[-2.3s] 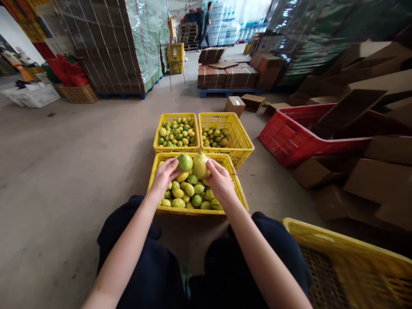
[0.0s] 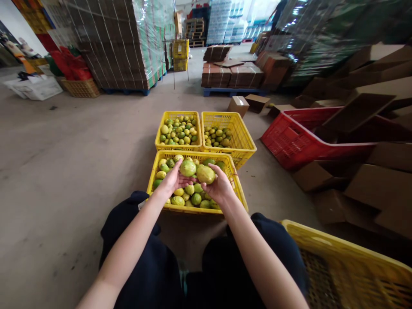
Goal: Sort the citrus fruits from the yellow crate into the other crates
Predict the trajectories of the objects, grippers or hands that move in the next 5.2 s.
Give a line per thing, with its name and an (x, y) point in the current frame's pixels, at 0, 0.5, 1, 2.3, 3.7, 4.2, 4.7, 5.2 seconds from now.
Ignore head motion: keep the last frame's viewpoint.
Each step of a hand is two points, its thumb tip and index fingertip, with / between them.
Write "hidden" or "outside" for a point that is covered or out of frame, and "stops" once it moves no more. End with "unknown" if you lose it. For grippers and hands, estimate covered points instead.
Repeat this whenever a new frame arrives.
small green citrus fruit: (188, 168) (190, 168) (184, 161) (189, 161) (181, 158) (180, 164) stops
large yellow citrus fruit: (205, 174) (207, 172) (210, 165) (205, 163) (201, 163) (211, 174) (207, 174) (208, 173)
left hand: (182, 158)/(192, 169) (188, 161)/(190, 167) (188, 164)/(181, 156) (195, 169)/(189, 153) (177, 156)/(179, 155) (175, 152)/(184, 158) (180, 154)/(183, 158) (178, 154)/(186, 157)
right hand: (206, 163)/(202, 166) (209, 163)/(206, 164) (204, 164)/(208, 163) (195, 170)/(206, 157) (200, 167)/(200, 162) (214, 157)/(204, 164) (211, 158)/(202, 163) (214, 155)/(206, 163)

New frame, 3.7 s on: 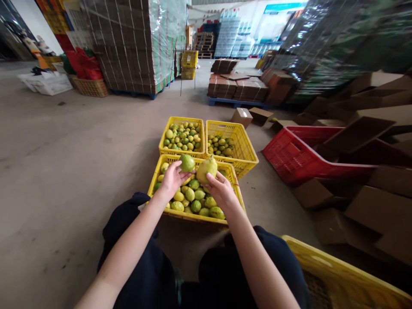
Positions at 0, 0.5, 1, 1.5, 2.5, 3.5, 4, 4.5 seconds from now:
small green citrus fruit: (187, 163) (186, 169) (186, 171) (187, 172) (186, 169) (181, 169) (185, 172) (186, 170)
large yellow citrus fruit: (207, 170) (216, 181) (211, 181) (212, 180) (212, 179) (213, 181) (212, 179) (213, 177)
left hand: (183, 161)/(185, 160) (182, 157)/(190, 163) (186, 159)/(189, 163) (184, 159)/(192, 162) (182, 160)/(189, 161) (179, 158)/(182, 159) (180, 167)/(191, 166) (190, 165)/(186, 164)
right hand: (206, 174)/(205, 169) (220, 166)/(210, 171) (217, 165)/(207, 170) (219, 163)/(211, 170) (217, 165)/(211, 170) (215, 169)/(213, 171) (215, 172)/(210, 171) (211, 170)/(213, 170)

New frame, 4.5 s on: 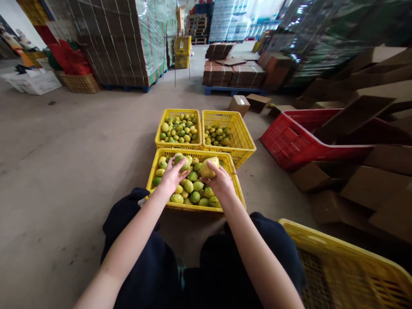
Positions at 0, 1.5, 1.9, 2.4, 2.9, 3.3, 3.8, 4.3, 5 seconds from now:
small green citrus fruit: (182, 163) (190, 158) (191, 160) (190, 160) (188, 160) (188, 160) (189, 161) (189, 162) (190, 158)

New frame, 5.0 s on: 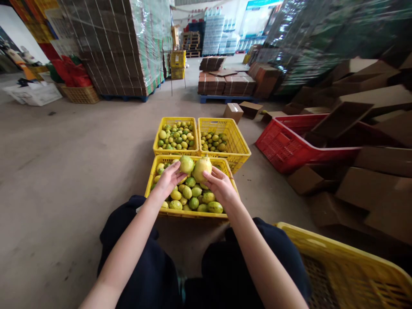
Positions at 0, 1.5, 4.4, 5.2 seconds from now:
small green citrus fruit: (186, 164) (194, 195) hidden hidden
large yellow citrus fruit: (203, 170) (221, 173) (213, 133) (213, 133)
large green-yellow citrus fruit: hidden hidden (213, 184) (210, 175)
left hand: (182, 161)/(181, 162) (195, 187)/(198, 193) (159, 189)/(158, 187) (161, 207)/(161, 201)
right hand: (203, 171)/(202, 165) (225, 163)/(220, 165) (211, 185)/(217, 181) (210, 167)/(206, 167)

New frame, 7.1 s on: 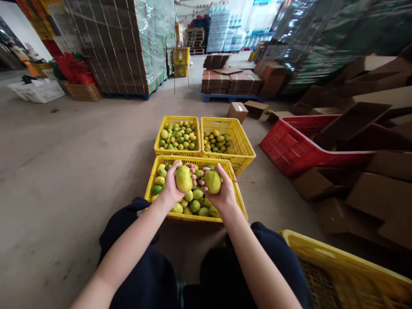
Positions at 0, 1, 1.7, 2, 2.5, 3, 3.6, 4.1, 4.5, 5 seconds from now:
yellow-green oval citrus fruit: (184, 179) (186, 179) (184, 172) (178, 172) (190, 183) (192, 184) (183, 173) (184, 173) (182, 170) (179, 170)
large green-yellow citrus fruit: (212, 181) (212, 177) (186, 189) (218, 181) (206, 188) (205, 189) (206, 179) (202, 183) (205, 183) (209, 182)
left hand: (183, 159)/(189, 166) (186, 162)/(189, 168) (186, 160)/(194, 166) (176, 158)/(184, 167) (189, 171)/(200, 181) (190, 174)/(202, 182) (179, 161)/(188, 164) (180, 166)/(189, 166) (180, 158)/(185, 162) (178, 159)/(185, 157)
right hand: (214, 164)/(206, 170) (218, 164)/(210, 166) (181, 192)/(178, 179) (218, 171)/(215, 169) (215, 180)/(198, 179) (214, 183)/(198, 179) (212, 166)/(203, 170) (203, 174)/(198, 174) (203, 171)/(201, 172) (210, 170)/(205, 172)

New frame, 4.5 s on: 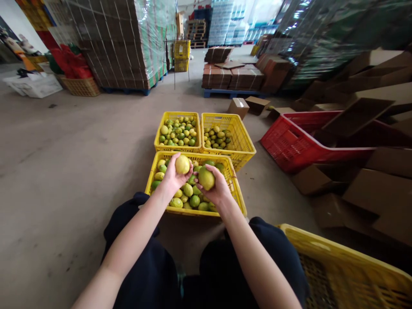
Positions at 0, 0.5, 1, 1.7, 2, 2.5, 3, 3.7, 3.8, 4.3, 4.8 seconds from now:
yellow-green oval citrus fruit: (182, 165) (180, 165) (184, 169) (182, 166) (183, 167) (185, 167) (185, 166) (186, 170) (185, 171) (186, 163) (191, 164)
large green-yellow citrus fruit: (206, 178) (210, 177) (213, 176) (213, 176) (212, 175) (213, 173) (212, 174) (215, 178) (215, 179) (220, 169) (215, 168)
left hand: (181, 153)/(186, 157) (179, 154)/(185, 152) (185, 158)/(190, 157) (180, 154)/(186, 154) (181, 155)/(185, 155) (184, 155)/(185, 154) (182, 155)/(187, 155) (184, 153)/(189, 159) (184, 153)/(188, 159) (184, 154)/(190, 147) (184, 153)/(188, 144)
right hand: (204, 166)/(202, 167) (210, 165)/(206, 167) (213, 166)/(207, 164) (213, 165)/(207, 165) (211, 163)/(210, 163) (215, 161)/(211, 162) (214, 162)/(208, 161) (218, 162)/(211, 164) (218, 163)/(211, 164) (226, 159)/(219, 153) (227, 158)/(224, 156)

